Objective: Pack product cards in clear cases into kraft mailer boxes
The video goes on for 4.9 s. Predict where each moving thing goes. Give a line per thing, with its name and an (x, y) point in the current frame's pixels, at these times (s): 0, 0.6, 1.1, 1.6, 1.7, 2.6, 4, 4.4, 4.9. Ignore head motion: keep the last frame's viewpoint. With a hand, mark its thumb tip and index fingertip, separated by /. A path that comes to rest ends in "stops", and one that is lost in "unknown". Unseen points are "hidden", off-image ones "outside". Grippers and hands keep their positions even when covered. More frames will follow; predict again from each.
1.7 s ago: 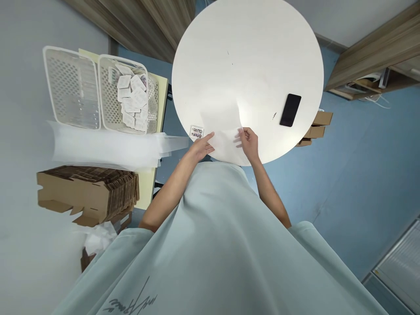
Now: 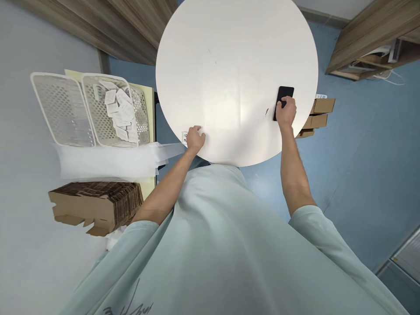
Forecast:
white foam wrapping sheet: (222, 109) (222, 109) (222, 109) (222, 109) (222, 109) (214, 109) stops
product card in clear case: (187, 137) (190, 139) (193, 137) (214, 147) (215, 146) (211, 150) (212, 147) (212, 148) hidden
left hand: (202, 134)/(201, 128) (190, 142)/(190, 129) (193, 146)/(191, 131) (215, 154)/(216, 139) (215, 154)/(217, 139) (213, 152)/(213, 138) (207, 144)/(208, 145) (207, 143)/(210, 136) (216, 161)/(218, 144)
right hand: (280, 95)/(278, 98) (279, 95)/(279, 98) (246, 141)/(246, 137) (238, 150)/(241, 148) (238, 149)/(239, 149) (215, 152)/(214, 154) (218, 146)/(220, 147) stops

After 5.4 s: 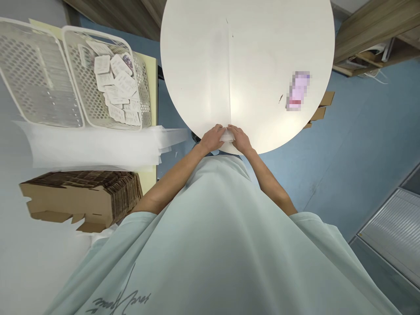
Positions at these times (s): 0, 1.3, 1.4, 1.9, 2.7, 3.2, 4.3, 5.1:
white foam wrapping sheet: (220, 89) (214, 89) (217, 91) (219, 103) (216, 94) (216, 107) (213, 103) (215, 113)
left hand: (221, 142)/(226, 129) (216, 135)/(220, 120) (215, 137)/(220, 123) (217, 143)/(218, 131) (218, 125)/(220, 113) (217, 142)/(218, 125) (211, 121)/(216, 111) (213, 125)/(210, 124)
right hand: (233, 139)/(225, 128) (225, 130)/(218, 119) (226, 134)/(220, 122) (222, 142)/(221, 133) (223, 121)/(218, 114) (223, 139)/(219, 126) (217, 122)/(214, 110) (220, 123)/(221, 119)

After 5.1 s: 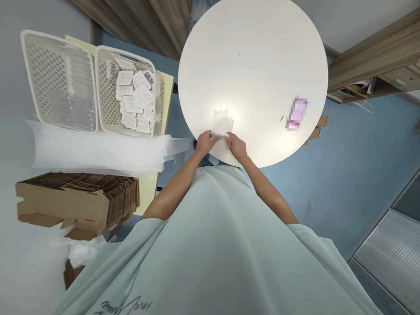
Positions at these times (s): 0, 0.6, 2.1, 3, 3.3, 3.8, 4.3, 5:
white foam wrapping sheet: (222, 128) (221, 127) (201, 119) (206, 116) stops
left hand: (219, 138)/(216, 137) (216, 136)/(210, 132) (196, 125)/(192, 119) (205, 128)/(207, 117) (201, 134)/(203, 127) (183, 165)/(184, 156) (106, 206)/(105, 197) (108, 215)/(112, 205)
right hand: (226, 136)/(227, 133) (227, 131)/(224, 128) (205, 124)/(204, 124) (209, 128)/(209, 119) (211, 132)/(209, 122) (210, 151)/(209, 142) (158, 185)/(158, 170) (122, 221)/(106, 213)

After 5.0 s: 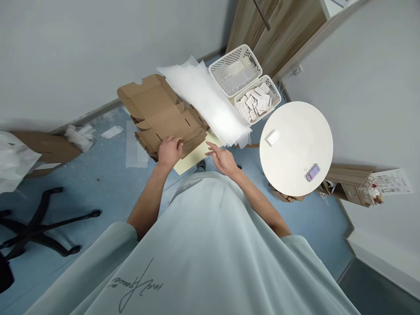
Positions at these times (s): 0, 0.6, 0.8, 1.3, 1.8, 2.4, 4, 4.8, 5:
kraft cardboard mailer box: (161, 116) (162, 115) (162, 115) (178, 88) (294, 129) (290, 159) (282, 161) stops
left hand: (181, 144)/(183, 140) (182, 138)/(183, 139) (179, 138)/(182, 138) (178, 126)/(191, 111) (274, 147)/(287, 150) (276, 167)/(279, 170) (267, 160)/(272, 152) (266, 155)/(265, 155) (269, 158)/(268, 157)
right hand: (213, 153)/(205, 140) (201, 147)/(194, 137) (201, 149)/(193, 140) (223, 131)/(220, 126) (308, 157)/(301, 156) (296, 176)/(296, 180) (272, 174)/(288, 163) (274, 172)/(284, 162) (273, 172)/(284, 162)

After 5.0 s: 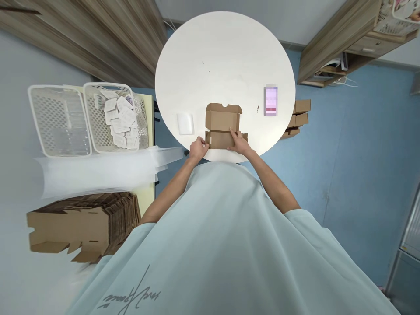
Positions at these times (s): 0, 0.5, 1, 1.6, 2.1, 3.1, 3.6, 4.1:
left hand: (206, 145)/(206, 144) (209, 145)/(210, 144) (208, 147)/(207, 148) (207, 147)/(206, 148) (206, 147)/(205, 149) (207, 141)/(206, 145) (189, 131)/(178, 130) unknown
right hand: (228, 149)/(229, 127) (226, 151)/(227, 127) (225, 150)/(226, 128) (239, 145)/(238, 147) (230, 142)/(231, 146) (230, 136)/(233, 141) (236, 138)/(238, 144) (236, 136)/(236, 141)

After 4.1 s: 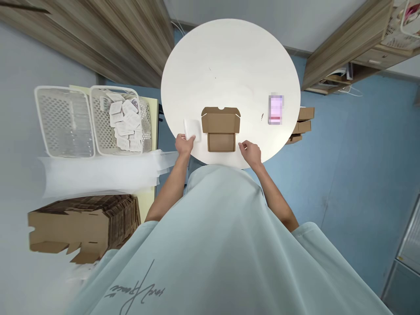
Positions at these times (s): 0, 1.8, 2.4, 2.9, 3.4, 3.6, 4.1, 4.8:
kraft cardboard mailer box: (221, 131) (221, 131) (221, 131) (222, 130) (222, 137) (222, 138) (223, 140) (222, 142)
right hand: (240, 143)/(239, 148) (226, 142)/(227, 143) (231, 118)/(242, 111) (231, 119)/(235, 111) (232, 145)/(232, 135) (234, 148)/(235, 137) (237, 153)/(235, 148) (236, 152)/(234, 149)

